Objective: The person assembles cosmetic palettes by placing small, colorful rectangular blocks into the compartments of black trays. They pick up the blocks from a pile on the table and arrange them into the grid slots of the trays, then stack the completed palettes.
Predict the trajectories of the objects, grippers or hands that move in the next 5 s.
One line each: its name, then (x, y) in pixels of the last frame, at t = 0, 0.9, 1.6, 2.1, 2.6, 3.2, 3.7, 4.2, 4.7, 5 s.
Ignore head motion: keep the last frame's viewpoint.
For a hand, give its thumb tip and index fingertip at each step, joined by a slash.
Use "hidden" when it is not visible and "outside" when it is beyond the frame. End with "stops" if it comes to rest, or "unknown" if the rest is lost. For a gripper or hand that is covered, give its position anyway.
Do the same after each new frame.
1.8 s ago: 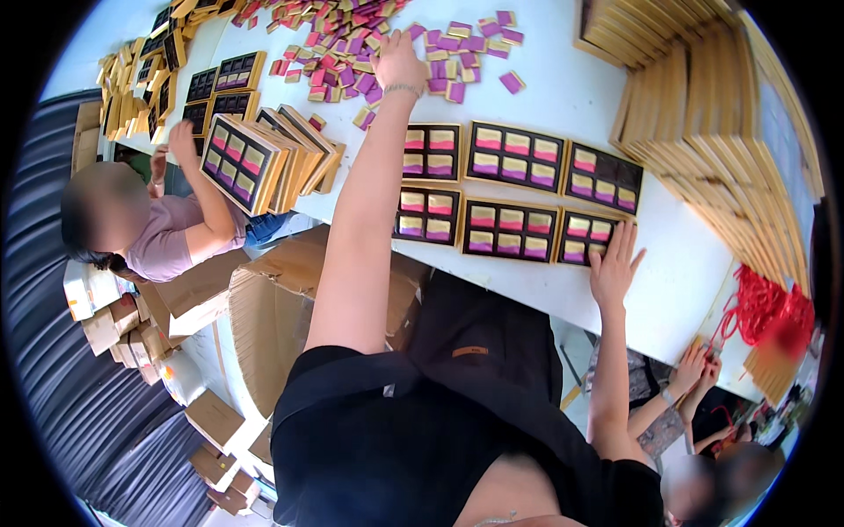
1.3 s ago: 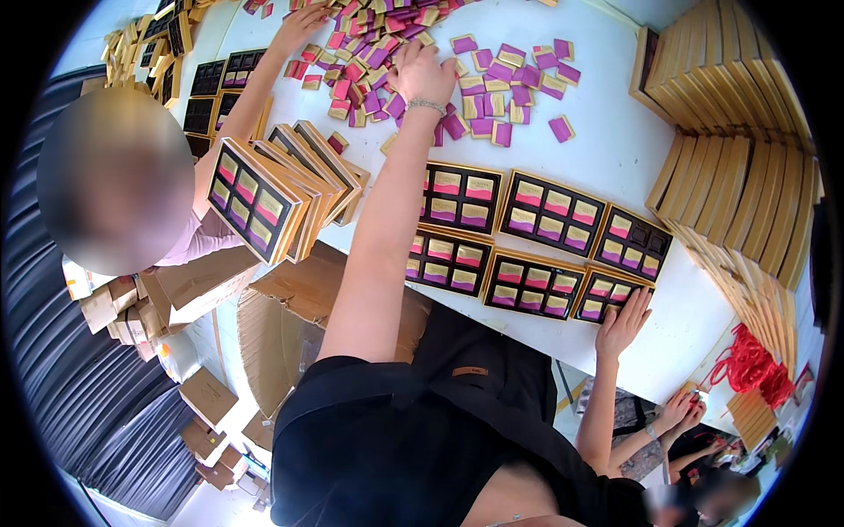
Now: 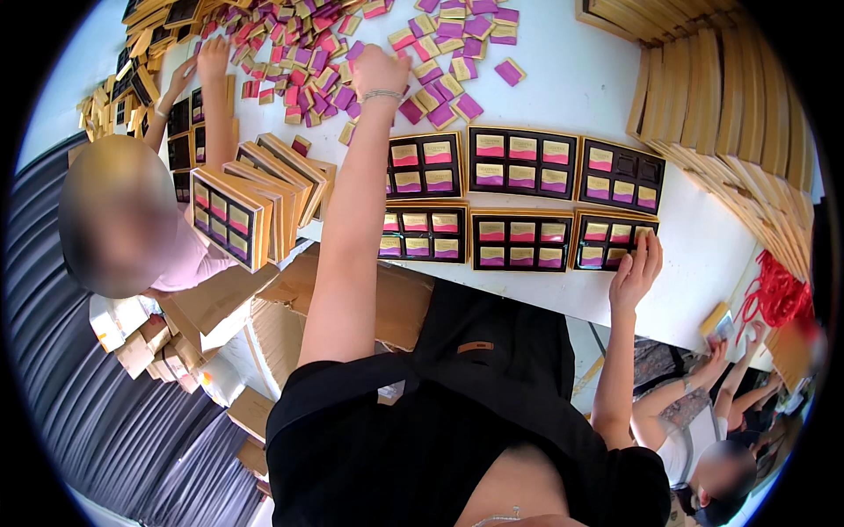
black and gold palette tray: (620, 177) (620, 177) (620, 177) (618, 172) (618, 173) (624, 173) (631, 191) (629, 207) stops
small pink and gold blocks: hidden (353, 41) (499, 88) (594, 144) (617, 152) stops
left hand: (409, 59)/(378, 55) (373, 52)/(361, 29) (628, 173)/(638, 159) (611, 188)/(619, 143) (620, 189)/(633, 148) (604, 196)/(608, 143) (480, 276)/(444, 238) (382, 321)/(345, 314) (419, 287)/(388, 296) (447, 295)/(424, 281)
right hand: (630, 253)/(643, 234) (640, 260)/(652, 242) (644, 250)/(654, 233) (610, 195)/(640, 161) (615, 200)/(645, 165) (605, 197)/(630, 156) (630, 218)/(650, 189) (471, 347)/(466, 310) (424, 258)/(425, 229) (421, 272)/(399, 258)

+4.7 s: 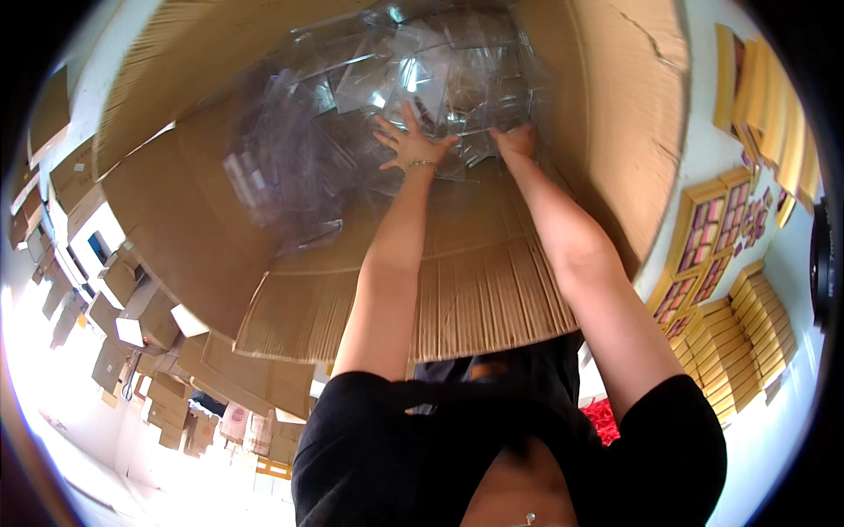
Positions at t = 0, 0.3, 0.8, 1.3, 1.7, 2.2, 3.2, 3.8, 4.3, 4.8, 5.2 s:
black and gold palette tray: (645, 334) (645, 334) (645, 334) (645, 334) (645, 334) (645, 334) (645, 334) (625, 338) (626, 369) (645, 387) (663, 403)
black and gold palette tray: (669, 298) (669, 298) (669, 298) (669, 298) (669, 298) (669, 298) (669, 298) (669, 298) (649, 317) (648, 340) (648, 340)
clear plastic lid: hidden hidden (435, 87) (437, 82) (465, 79) (711, 308) (628, 350) (618, 329) (624, 369) stops
clear plastic lid: hidden hidden hidden hidden (401, 169) (779, 316) hidden hidden hidden hidden (634, 397)
left hand: (459, 142)/(406, 101) (454, 178)/(464, 142) (442, 160)/(456, 144) (411, 163)/(419, 152) (395, 209)/(370, 205) (807, 301)/(797, 296) (619, 325)/(663, 321) (612, 315)/(660, 313) (609, 323)/(642, 317) (607, 316)/(665, 303) (641, 375)/(651, 350)
right hand: (490, 129)/(525, 116) (473, 133)/(479, 95) (508, 131)/(492, 114) (456, 77)/(457, 79) (488, 91)/(481, 91) (703, 341)/(703, 330) (606, 368)/(648, 371) (596, 335)/(639, 325) (615, 356)/(647, 361) (741, 270)/(751, 273) (649, 405)/(641, 370)

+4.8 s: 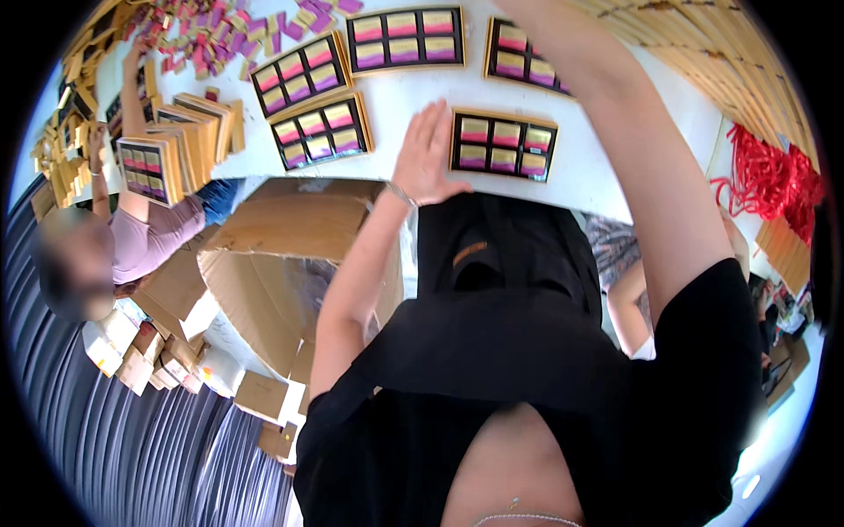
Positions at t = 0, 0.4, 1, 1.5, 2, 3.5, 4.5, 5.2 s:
black and gold palette tray: (502, 145) (502, 145) (503, 144) (504, 148) (513, 158) (633, 129) stops
black and gold palette tray: (530, 59) (530, 59) (530, 59) (530, 59) (530, 59) (530, 59) (536, 119) (544, 139)
black and gold palette tray: (405, 38) (405, 38) (405, 38) (405, 38) (405, 38) (405, 38) (405, 38) (419, 106)
clear plastic lid: hidden (540, 224) (503, 144) (504, 148) (515, 158) hidden hidden hidden
clear plastic lid: hidden hidden hidden hidden hidden (565, 195) (537, 120) (550, 139)
left hand: (467, 188)/(453, 111) (482, 214)/(484, 166) (452, 174)/(447, 101) (465, 171)/(461, 100) (483, 141)/(466, 67) (505, 167)/(509, 123) (474, 144)/(485, 71) (439, 143)/(447, 79)
right hand: outside (538, 224)/(497, 198) (505, 183)/(483, 125) (500, 191)/(486, 130) (512, 192)/(501, 135) (589, 181)/(570, 141) (521, 152)/(498, 104) (519, 178)/(523, 107)

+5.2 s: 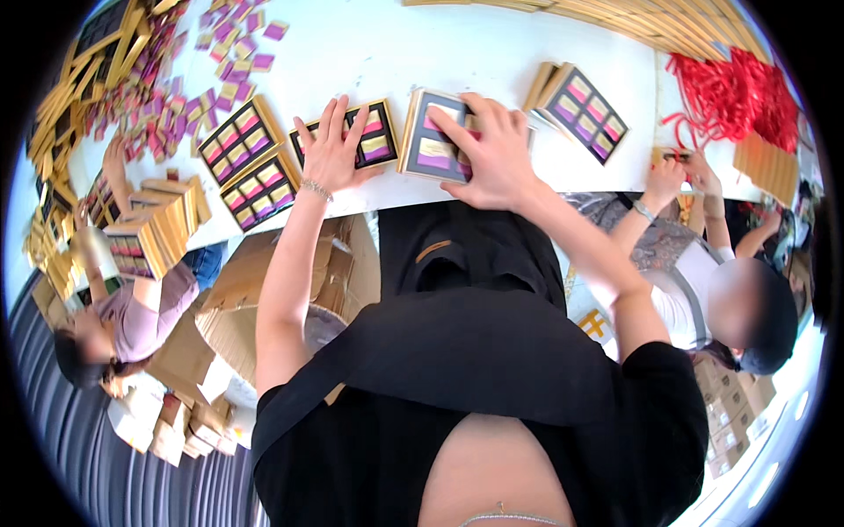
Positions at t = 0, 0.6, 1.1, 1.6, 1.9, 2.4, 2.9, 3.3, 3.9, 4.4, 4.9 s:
black and gold palette tray: (462, 137) (591, 107) (602, 126) stops
black and gold palette tray: (346, 140) (438, 138) (438, 138) (438, 138) (438, 138) (438, 138) (438, 138) (423, 144) (436, 143) (463, 83) (440, 90)
black and gold palette tray: (260, 191) (260, 191) (260, 191) (260, 191) (260, 191) (260, 191) (260, 191) (260, 191) (260, 191) (261, 196) (341, 161)
clear plastic lid: (462, 137) (588, 108) (594, 115) (600, 122) stops
clear plastic lid: hidden hidden hidden hidden (311, 342) (279, 325) (466, 262) (410, 160) (427, 149) (453, 87) (471, 75)
clear plastic lid: hidden hidden hidden hidden hidden (304, 229) (435, 148) (391, 94) (353, 54) (385, 113) (423, 189)
left hand: (378, 167)/(367, 107) (440, 204)/(406, 145) (354, 263)/(362, 288) (329, 277)/(312, 269) (301, 333)/(300, 333) (278, 278)/(265, 258) (419, 193)/(397, 150) (301, 48)/(278, 48) (391, 127)/(384, 114) (306, 189)/(271, 177) (421, 171)/(385, 142)
right hand: (453, 181)/(432, 114) (572, 138)/(600, 81) (544, 134)/(556, 56) (428, 222)/(402, 158) (397, 241)/(360, 188) (394, 282)/(328, 241) (507, 259)/(444, 176) (451, 182)/(431, 122) (461, 172)/(433, 117) (444, 125)/(437, 66) (356, 57)/(350, 42)

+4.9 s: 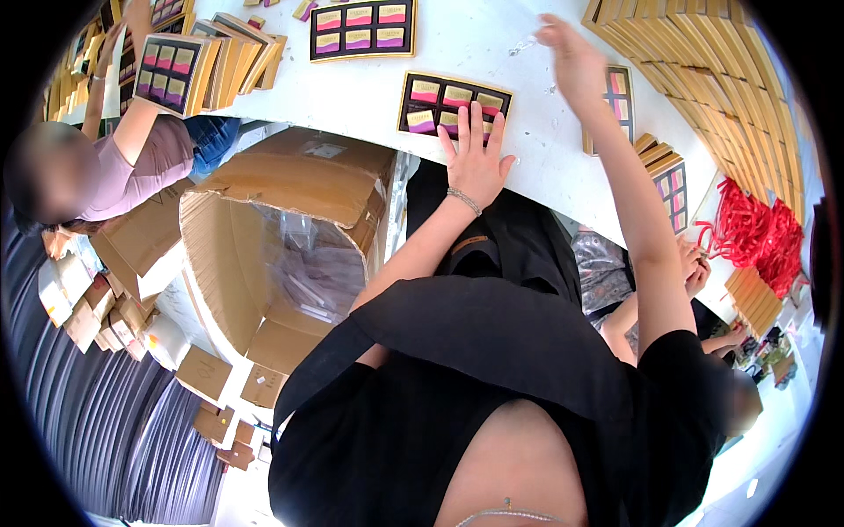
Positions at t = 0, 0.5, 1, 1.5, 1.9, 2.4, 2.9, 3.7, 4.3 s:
black and gold palette tray: (455, 108) (455, 110) (463, 108) (479, 106) (621, 104) (617, 87) (625, 101) (625, 101) hidden
black and gold palette tray: (361, 28) (361, 28) (361, 28) (361, 28) (457, 73) (486, 78) (486, 78) (482, 85) (586, 90)
clear plastic lid: (528, 174) (524, 259) (463, 108) (479, 106) (621, 104) (617, 87) (625, 101) (625, 101) hidden
clear plastic lid: hidden hidden hidden hidden hidden hidden (515, 147) (482, 85) (590, 91)
left hand: (512, 158)/(499, 116) (425, 115)/(397, 89) (397, 91)/(387, 82) (409, 61)/(389, 40) (489, 119)/(481, 72) outside (456, 129)/(500, 123) (444, 60)/(430, 34) (592, 88)/(579, 64)
right hand: (539, 35)/(537, 20) (532, 296)/(518, 228) (458, 140)/(443, 85) (467, 133)/(473, 76) (596, 104)/(640, 88) (590, 105)/(628, 87) (485, 147)/(507, 55) (471, 114)/(458, 58) (619, 81)/(617, 92)

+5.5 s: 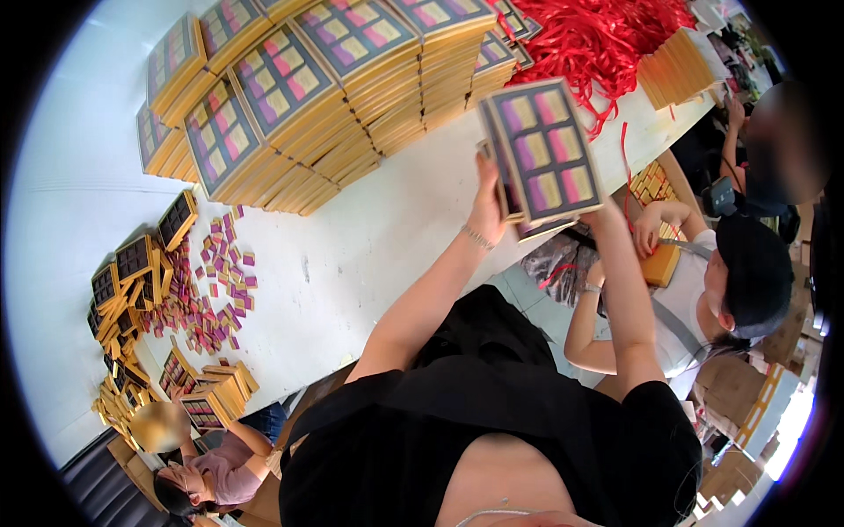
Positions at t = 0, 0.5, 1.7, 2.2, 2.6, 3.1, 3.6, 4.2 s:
black and gold palette tray: (542, 152) outside hidden hidden hidden hidden hidden hidden
clear plastic lid: (542, 152) outside hidden hidden hidden hidden hidden hidden
stack of filled palette trays: (215, 399) (215, 399) (215, 399) (215, 399) (224, 394) (372, 291) (473, 143) (451, 161)
lidded palette tray: hidden hidden (481, 140) (512, 130) (512, 130) (512, 130) (512, 130) (525, 127)
left hand: (484, 158)/(504, 144) (614, 47)/outside (417, 285)/(403, 257) (230, 448)/(243, 431) (233, 417)/(232, 390) (359, 312)/(370, 288) (434, 152)/(441, 148) (539, 154)/(487, 123)
right hand: (579, 154)/(559, 152) outside (476, 165)/(483, 131) (309, 301)/(294, 275) (219, 373)/(223, 366) (403, 281)/(398, 271) (502, 144)/(490, 144) (554, 140)/(534, 129)

